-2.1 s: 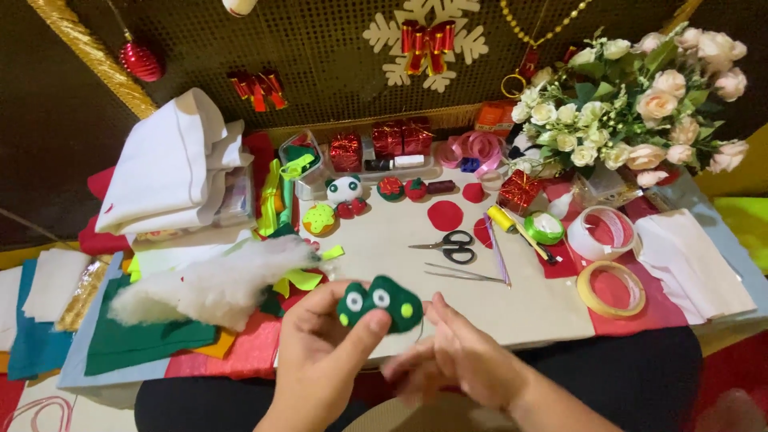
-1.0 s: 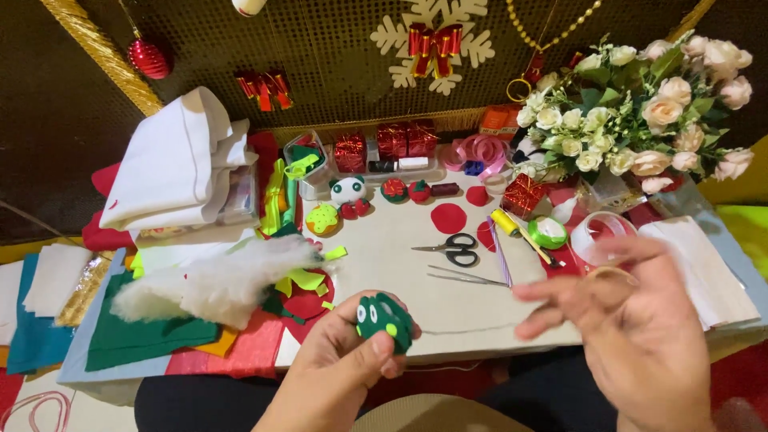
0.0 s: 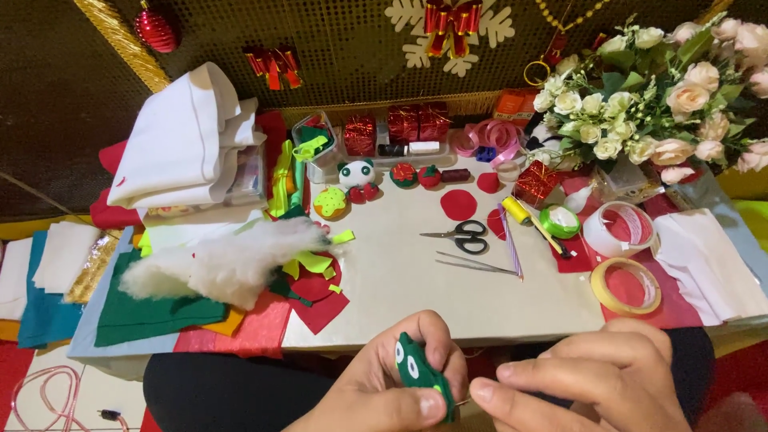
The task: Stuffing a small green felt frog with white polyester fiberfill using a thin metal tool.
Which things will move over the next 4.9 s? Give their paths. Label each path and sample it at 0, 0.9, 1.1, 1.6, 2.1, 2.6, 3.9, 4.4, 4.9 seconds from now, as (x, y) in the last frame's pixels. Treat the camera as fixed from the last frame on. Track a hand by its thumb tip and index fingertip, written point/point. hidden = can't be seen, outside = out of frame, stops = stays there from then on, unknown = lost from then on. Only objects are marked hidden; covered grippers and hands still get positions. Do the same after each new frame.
small green felt frog: (422, 374) (427, 375) (427, 376) (428, 374) (423, 370) (419, 368) (415, 339) (418, 344) (413, 342)
left hand: (445, 398)/(435, 367) (452, 399)/(442, 368) (452, 401)/(448, 371) (456, 402)/(453, 368) (447, 395)/(429, 351) (443, 387)/(430, 348) (436, 347)/(425, 305) (440, 352)/(434, 311) (431, 353)/(432, 312)
right hand: (484, 391)/(472, 375) (487, 384)/(491, 381) (492, 376)/(482, 389) (494, 377)/(485, 379) (485, 380)/(477, 372) (477, 381)/(463, 372) (665, 345)/(663, 343) unknown

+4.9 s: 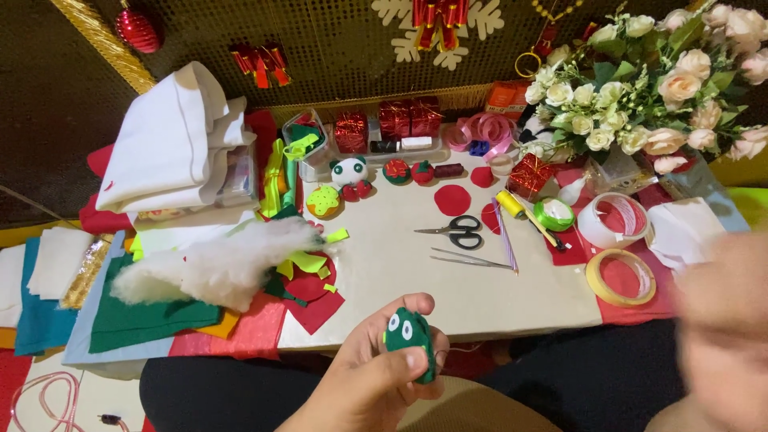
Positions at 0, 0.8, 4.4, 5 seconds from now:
left hand: (426, 353)/(427, 310) (423, 359)/(425, 311) (438, 356)/(443, 312) (418, 366)/(429, 347)

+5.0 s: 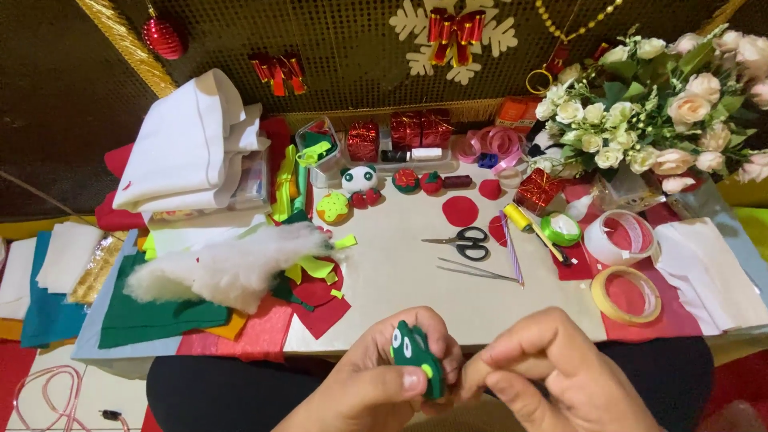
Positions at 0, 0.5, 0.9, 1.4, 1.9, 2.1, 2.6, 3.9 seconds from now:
small green felt frog: (416, 358) (418, 375) (417, 376) (418, 377) (419, 376) (422, 378) (423, 376) (422, 367)
sewing needle with dark thread: hidden (459, 393) (453, 396) (454, 402) (456, 399) (457, 401) (457, 397) (456, 377)
left hand: (427, 376)/(437, 356) (431, 395)/(439, 376) (434, 399)/(437, 370) (437, 401)/(437, 374) (439, 395)/(445, 373) (441, 397)/(447, 375) (442, 394)/(451, 369) (447, 382)/(448, 358)
right hand: (499, 379)/(499, 361) (484, 383)/(473, 375) (479, 394)/(471, 380) (483, 395)/(466, 389) (481, 383)/(467, 378) (480, 389)/(465, 384) (481, 390)/(466, 381) (469, 377)/(462, 359)

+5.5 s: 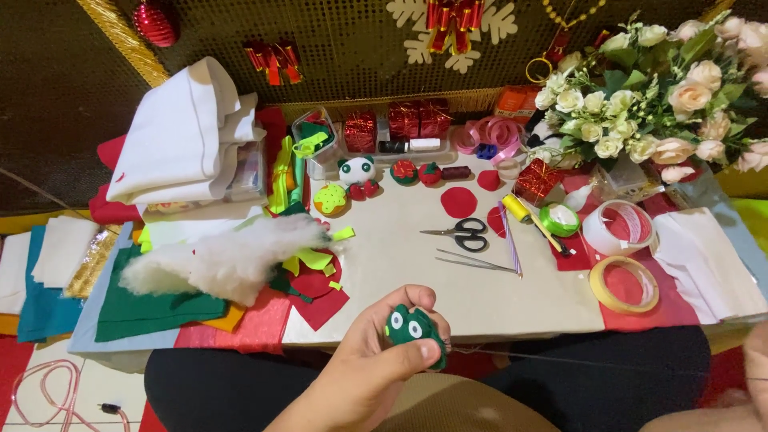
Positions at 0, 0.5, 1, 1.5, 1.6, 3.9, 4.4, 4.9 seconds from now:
small green felt frog: (414, 334) (413, 334) (405, 338) (397, 347) (398, 346) (409, 327) (424, 345) (429, 377)
left hand: (435, 344)/(431, 308) (435, 343)/(431, 308) (428, 348)/(416, 309) (422, 355)/(402, 319) (423, 355)/(404, 318) (434, 334)/(417, 304) (452, 366)/(435, 325) (455, 404)/(452, 370)

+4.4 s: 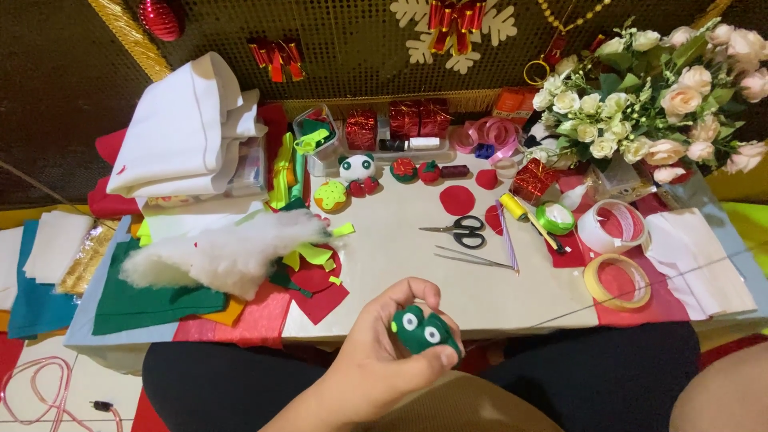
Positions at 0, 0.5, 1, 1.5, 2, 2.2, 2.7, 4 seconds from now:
small green felt frog: (426, 334) (433, 362) (429, 346) (432, 332) (428, 324) (428, 331) stops
left hand: (454, 353)/(436, 314) (458, 387)/(455, 355) (453, 359)/(445, 339) (440, 345)/(445, 319) (438, 348)/(441, 318) (442, 355)/(450, 323) (440, 361)/(445, 331) (443, 358)/(448, 329)

